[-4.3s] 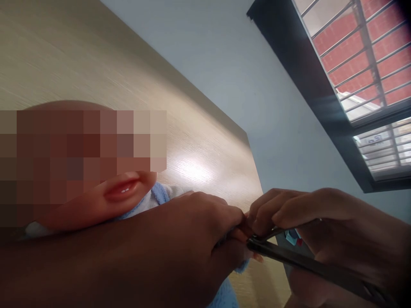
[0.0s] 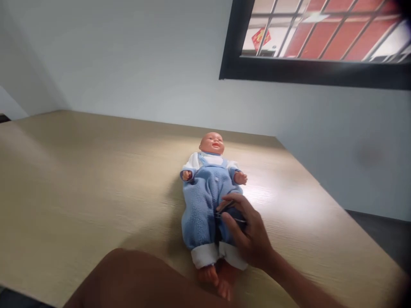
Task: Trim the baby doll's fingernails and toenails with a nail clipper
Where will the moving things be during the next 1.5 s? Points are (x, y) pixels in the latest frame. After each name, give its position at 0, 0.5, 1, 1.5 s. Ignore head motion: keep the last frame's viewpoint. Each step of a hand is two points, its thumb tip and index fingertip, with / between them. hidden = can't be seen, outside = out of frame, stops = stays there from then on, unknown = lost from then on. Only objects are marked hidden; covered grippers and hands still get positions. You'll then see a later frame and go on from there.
metal nail clipper: (232, 214) (249, 202) (258, 205) (250, 230)
right hand: (224, 211)/(223, 201) (253, 205)/(253, 196) (262, 208)/(262, 202) (245, 233)/(254, 220)

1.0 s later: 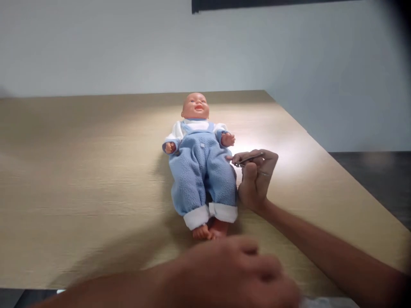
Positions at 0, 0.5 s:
metal nail clipper: (248, 162) (240, 188)
left hand: outside/(274, 293) (201, 224)/(205, 202)
right hand: (252, 163)/(252, 158) (235, 191)/(243, 177)

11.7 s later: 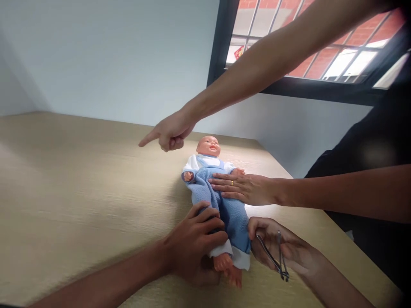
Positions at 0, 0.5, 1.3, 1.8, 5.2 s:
metal nail clipper: hidden (292, 250) (272, 233) (262, 225) hidden
baby doll in blue overalls: (217, 198) (216, 197) (213, 194) (212, 193) (179, 211)
left hand: (223, 267)/(223, 246) (221, 258)/(224, 230) unknown

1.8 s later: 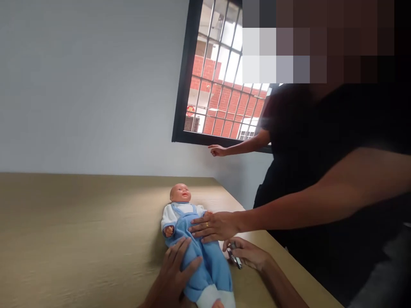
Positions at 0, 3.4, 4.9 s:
metal nail clipper: (234, 258) hidden outside
baby doll in blue overalls: (193, 241) (169, 267) (169, 267)

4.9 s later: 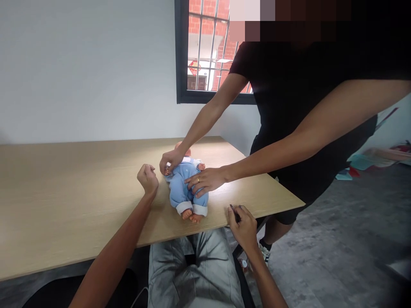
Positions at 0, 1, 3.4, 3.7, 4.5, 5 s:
metal nail clipper: (236, 214) (235, 213) (215, 155) (213, 157) (207, 145) (204, 146)
baby doll in blue overalls: (186, 182) (186, 182) (186, 182) (187, 180) (188, 174) (188, 174)
left hand: (154, 162)/(151, 160) (161, 163)/(159, 160) (201, 177)/(202, 174) (201, 165)/(206, 163) (203, 156)/(203, 161) (203, 154)/(204, 160)
right hand: (227, 208)/(229, 207) (226, 208)/(229, 207) (212, 156)/(215, 153) (212, 156)/(214, 153) (206, 144)/(205, 143) (202, 147)/(201, 145)

